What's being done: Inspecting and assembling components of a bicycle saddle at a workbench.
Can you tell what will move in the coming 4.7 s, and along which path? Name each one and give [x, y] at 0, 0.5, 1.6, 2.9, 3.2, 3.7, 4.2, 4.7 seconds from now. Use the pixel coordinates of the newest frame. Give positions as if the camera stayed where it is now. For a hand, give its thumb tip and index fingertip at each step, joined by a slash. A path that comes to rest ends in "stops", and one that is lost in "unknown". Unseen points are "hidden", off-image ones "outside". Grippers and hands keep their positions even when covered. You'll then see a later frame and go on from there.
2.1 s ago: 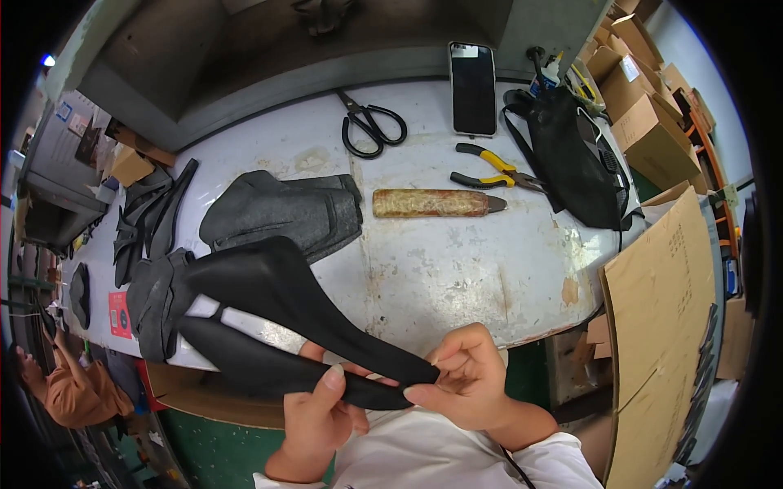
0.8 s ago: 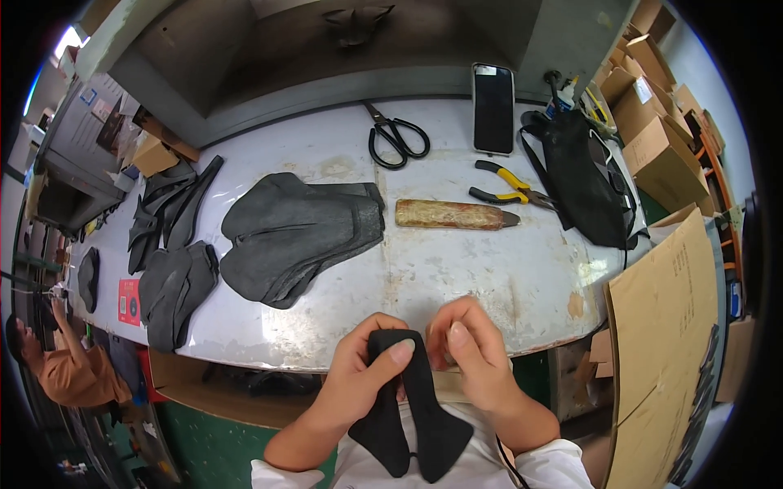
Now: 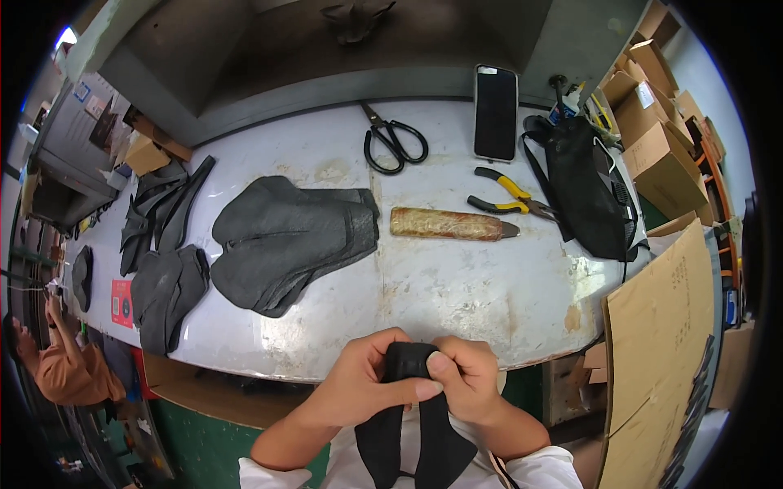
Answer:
black saddle cover with centre slot: [414, 422] [240, 70] stops
black saddle cover with centre slot: [356, 21] [356, 21] [370, 219] [408, 417] [411, 440] [414, 428] [392, 419] [366, 404]
left hand: [429, 367]/[423, 368] [252, 67]/[234, 61] [379, 184]/[348, 144] [392, 408]/[393, 390] [389, 403]/[389, 382] [387, 385]/[390, 365] [368, 368]/[368, 354] [328, 359]/[330, 344]
right hand: [432, 354]/[441, 371] [498, 346]/[495, 351] [490, 339]/[496, 345] [415, 381]/[420, 392] [408, 379]/[413, 395] [409, 409]/[415, 411] [406, 439]/[411, 439] [416, 443]/[443, 430]

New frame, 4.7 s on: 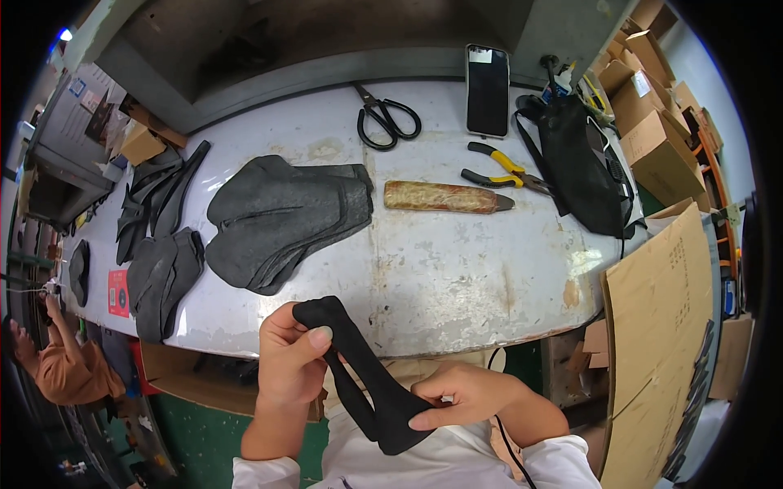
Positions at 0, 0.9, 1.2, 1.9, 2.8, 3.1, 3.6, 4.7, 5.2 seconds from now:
black saddle cover with centre slot: [361, 377] [398, 399] [388, 384] [386, 406] [366, 362] [369, 362] [371, 328] [331, 396] [341, 402]
left hand: [321, 330]/[323, 315] [370, 361]/[377, 336] [369, 371]/[372, 357] [399, 370]/[388, 390] [384, 353]/[371, 353] [357, 333]/[366, 337] [425, 395]/[415, 399] [380, 407]/[380, 378] [388, 387]/[385, 372]
right hand: [415, 422]/[442, 409] [400, 370]/[387, 372] [395, 382]/[391, 360] [429, 357]/[418, 341] [413, 376]/[385, 337] [409, 378]/[385, 339] [410, 353]/[389, 315] [410, 369]/[416, 384] [416, 350]/[422, 367]

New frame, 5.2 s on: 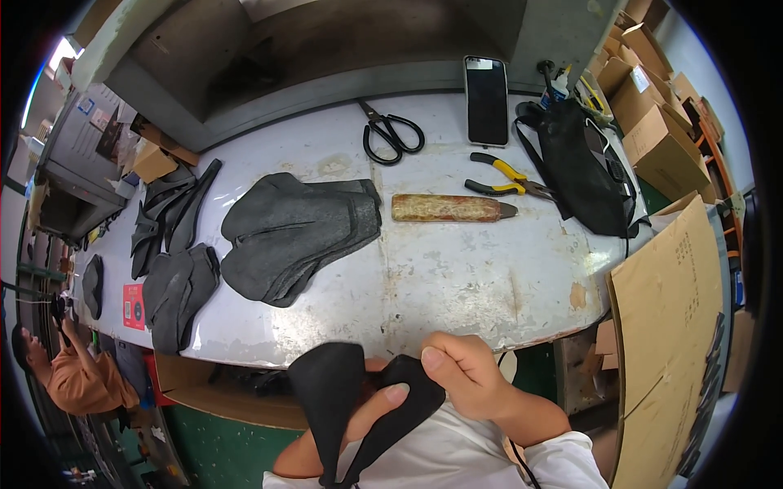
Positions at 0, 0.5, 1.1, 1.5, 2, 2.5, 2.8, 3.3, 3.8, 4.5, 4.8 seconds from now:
black saddle cover with centre slot: [355, 406] [358, 398] [374, 385] [428, 382] [400, 347] [444, 358] [439, 365] [424, 382] [423, 383] [430, 373] [438, 359]
left hand: [400, 391]/[397, 377] [396, 375]/[407, 360] [386, 344]/[400, 337] [348, 346]/[374, 334] [368, 350]/[371, 354] [406, 373]/[391, 379] [405, 367]/[401, 381] [397, 373]/[401, 385] [395, 368]/[397, 389] [400, 359]/[403, 378] [387, 332]/[420, 355]
right hand: [426, 355]/[432, 371] [436, 364]/[442, 385] [434, 354]/[420, 373] [493, 340]/[471, 361] [424, 397]/[426, 344] [419, 390]/[431, 336] [424, 397]/[431, 355] [426, 403]/[429, 348] [432, 387]/[444, 318] [439, 373]/[465, 291] [453, 348]/[484, 277]

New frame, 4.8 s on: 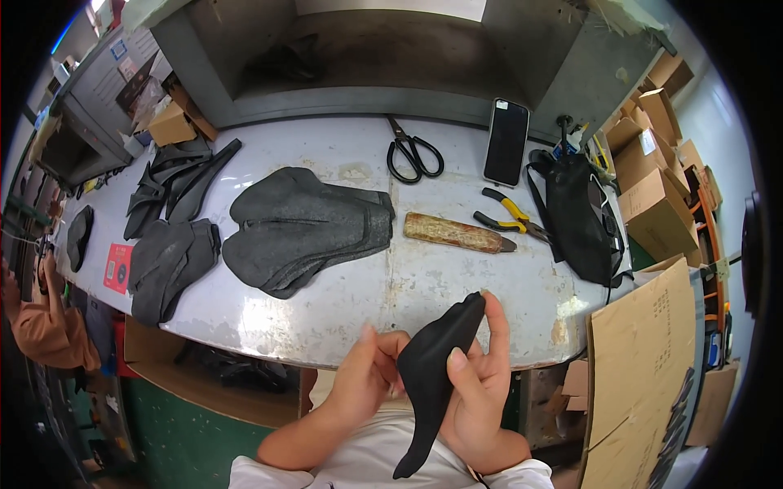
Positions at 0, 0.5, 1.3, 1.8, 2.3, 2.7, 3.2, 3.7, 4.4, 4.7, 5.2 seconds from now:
black saddle cover with centre slot: [434, 367] [441, 356] [446, 325] [249, 351] hidden hidden hidden hidden hidden hidden hidden
glossy black V-shaped saddle side piece: hidden hidden hidden hidden hidden [684, 400] [706, 375] [485, 335] [388, 282] [396, 303] [381, 328]
left hand: [390, 335]/[416, 362] [456, 391]/[446, 348] [361, 345]/[400, 380] [357, 335]/[379, 353] [415, 359]/[408, 369] [420, 339]/[407, 350] [400, 321]/[389, 334] [400, 299]/[416, 305] [313, 308]/[335, 319] [314, 305]/[332, 316] [336, 299]/[326, 295]
right hand: [454, 356]/[485, 299] [466, 326]/[477, 285] [530, 364]/[472, 310] [378, 431]/[368, 406] [583, 367]/[580, 367] [665, 426]/[665, 424] [696, 383]/[689, 384] [565, 352]/[565, 372] [424, 363]/[418, 358] [410, 380]/[416, 379] [513, 399]/[511, 413]

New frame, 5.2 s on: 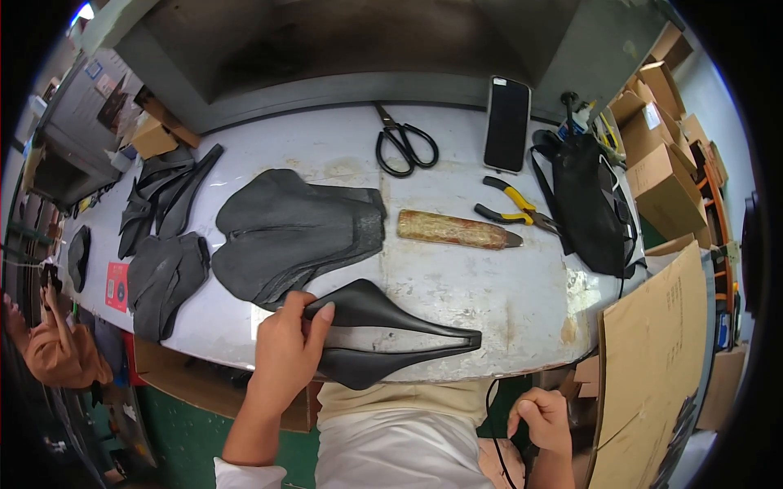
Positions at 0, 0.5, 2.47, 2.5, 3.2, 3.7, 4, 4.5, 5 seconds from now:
flat dark saddle-shaped pad: [294, 231] [294, 231] [294, 231] [294, 231] [458, 421] [389, 355] [376, 355] [384, 347] [384, 344]
small black scrap: hidden hidden [138, 360] [153, 368] hidden hidden hidden hidden hidden
left hand: [328, 312]/[319, 306] [292, 285]/[286, 273] [116, 366]/[115, 356] [138, 374]/[137, 367] [378, 422]/[393, 371] [356, 386]/[332, 324] [343, 380]/[322, 313] [332, 363]/[298, 301] [331, 358]/[318, 328]
right hand: [521, 402]/[519, 416] [543, 395]/[539, 389] [352, 273]/[359, 255] [353, 278]/[360, 261] [584, 446]/[570, 424] [488, 346]/[497, 353] [477, 347]/[489, 353] [474, 344]/[487, 344] [493, 344]/[480, 346]

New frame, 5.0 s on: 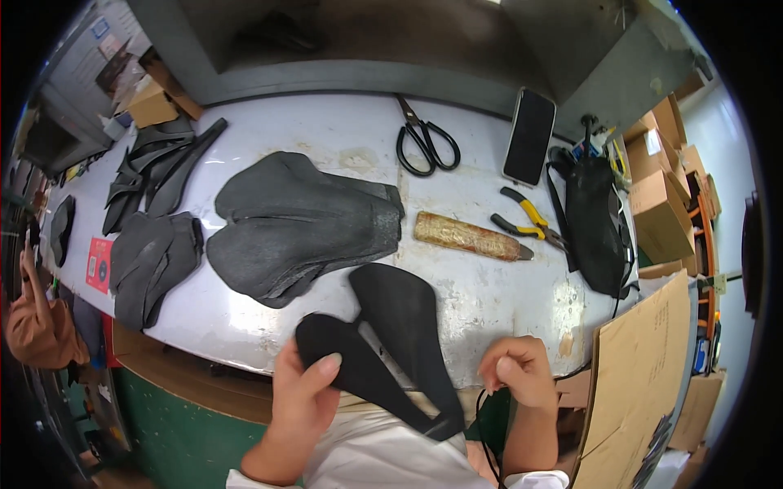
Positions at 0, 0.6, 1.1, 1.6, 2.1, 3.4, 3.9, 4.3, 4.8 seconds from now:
glossy black V-shaped saddle side piece: hidden [440, 376] [481, 426] [531, 430] [555, 395] [522, 382] [517, 396] [508, 371] [468, 381]
flat dark saddle-shaped pad: [385, 348] [392, 403] [436, 444] [493, 462] [511, 464] [503, 435] [510, 435] [507, 414] [472, 423]
left hand: [338, 366]/[324, 332] outside [363, 421]/[361, 414] [400, 428]/[409, 418] [420, 435]/[430, 423] [419, 448]/[444, 411] [409, 446]/[433, 415] [420, 455]/[443, 416] [436, 376]/[413, 315]
right hand: [500, 355]/[485, 356] [478, 401]/[493, 365] [546, 434]/[537, 410] [457, 429]/[471, 425] [437, 448]/[445, 436] [442, 445]/[439, 430] [447, 426]/[458, 407] [464, 406]/[468, 394] [446, 431]/[447, 418]

